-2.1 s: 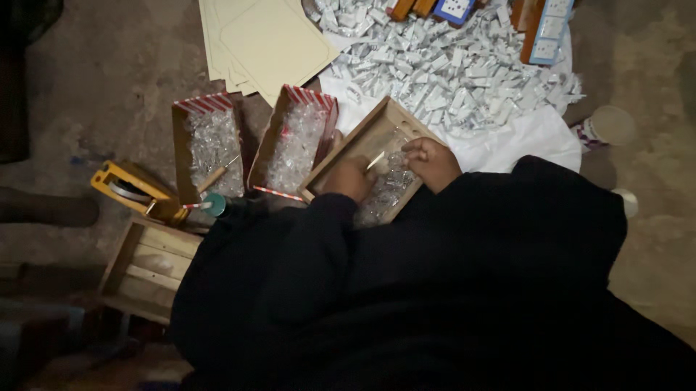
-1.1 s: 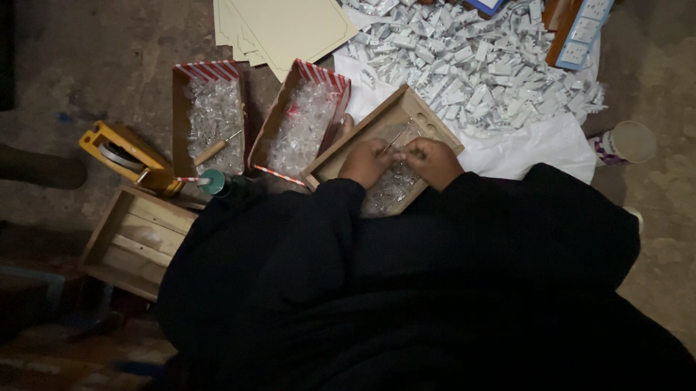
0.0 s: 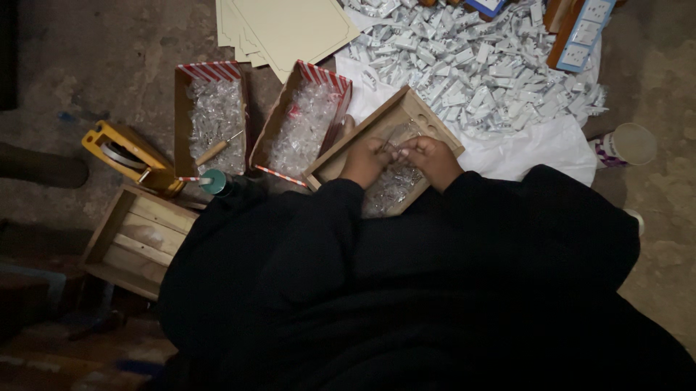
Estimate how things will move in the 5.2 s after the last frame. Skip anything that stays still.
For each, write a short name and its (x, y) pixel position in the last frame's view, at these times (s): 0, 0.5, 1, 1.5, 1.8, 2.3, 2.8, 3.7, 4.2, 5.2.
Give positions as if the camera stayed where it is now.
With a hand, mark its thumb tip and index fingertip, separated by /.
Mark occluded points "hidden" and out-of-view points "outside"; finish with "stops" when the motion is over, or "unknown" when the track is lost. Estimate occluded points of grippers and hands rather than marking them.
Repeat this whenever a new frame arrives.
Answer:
thin metal screwdriver: (385, 143) (387, 139) (387, 142) (383, 138) (386, 143) (387, 147) (391, 153) (399, 154) (397, 152) (395, 146)
left hand: (395, 155)/(394, 158) (391, 152)/(392, 156) (402, 157)/(392, 158) (390, 154)/(387, 155) (389, 154)/(381, 157) (391, 156)/(388, 158) (396, 159)/(390, 159) (392, 163)/(396, 155) (392, 160)/(394, 151) (393, 149)/(387, 145)
right hand: (404, 151)/(398, 152) (406, 152)/(402, 154) (403, 155)/(402, 156) (403, 155)/(402, 158) (405, 159)/(403, 159) (403, 155)/(403, 155) (402, 156)/(398, 158) (414, 141)/(410, 141) (412, 139)/(407, 139) (400, 145)/(402, 144)

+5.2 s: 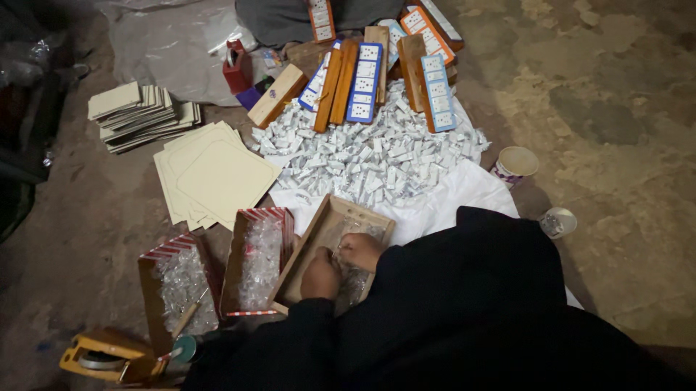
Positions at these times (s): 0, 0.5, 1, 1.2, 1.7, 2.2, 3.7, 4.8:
small clear plastic part: (337, 255) (337, 262) (334, 271) (333, 275) (333, 270) (333, 265) (333, 263) (333, 270)
left hand: (333, 258)/(329, 256) (330, 260)/(329, 261) (320, 265)/(320, 260) (334, 274)/(330, 275) (360, 276)/(362, 269) (334, 268)/(331, 270) (329, 267)/(331, 269) (328, 267)/(323, 272)
right hand: (341, 250)/(344, 249) (340, 256)/(343, 254) (339, 275)/(340, 271) (339, 277)/(340, 275) (353, 276)/(344, 268) (342, 261)/(339, 258) (345, 263)/(338, 262) (341, 271)/(339, 271)

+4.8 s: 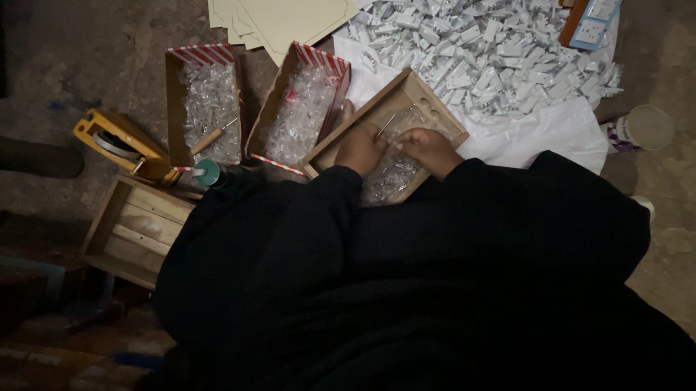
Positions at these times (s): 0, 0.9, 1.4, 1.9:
thin metal screwdriver: (384, 127) (349, 117) (330, 111) (328, 108)
left hand: (388, 137)/(380, 139) (329, 108)/(322, 111) (334, 135)/(326, 130) (328, 127)/(326, 124)
right hand: (399, 146)/(396, 146) (403, 148)/(403, 148) (406, 149)/(407, 142) (389, 177)/(380, 162)

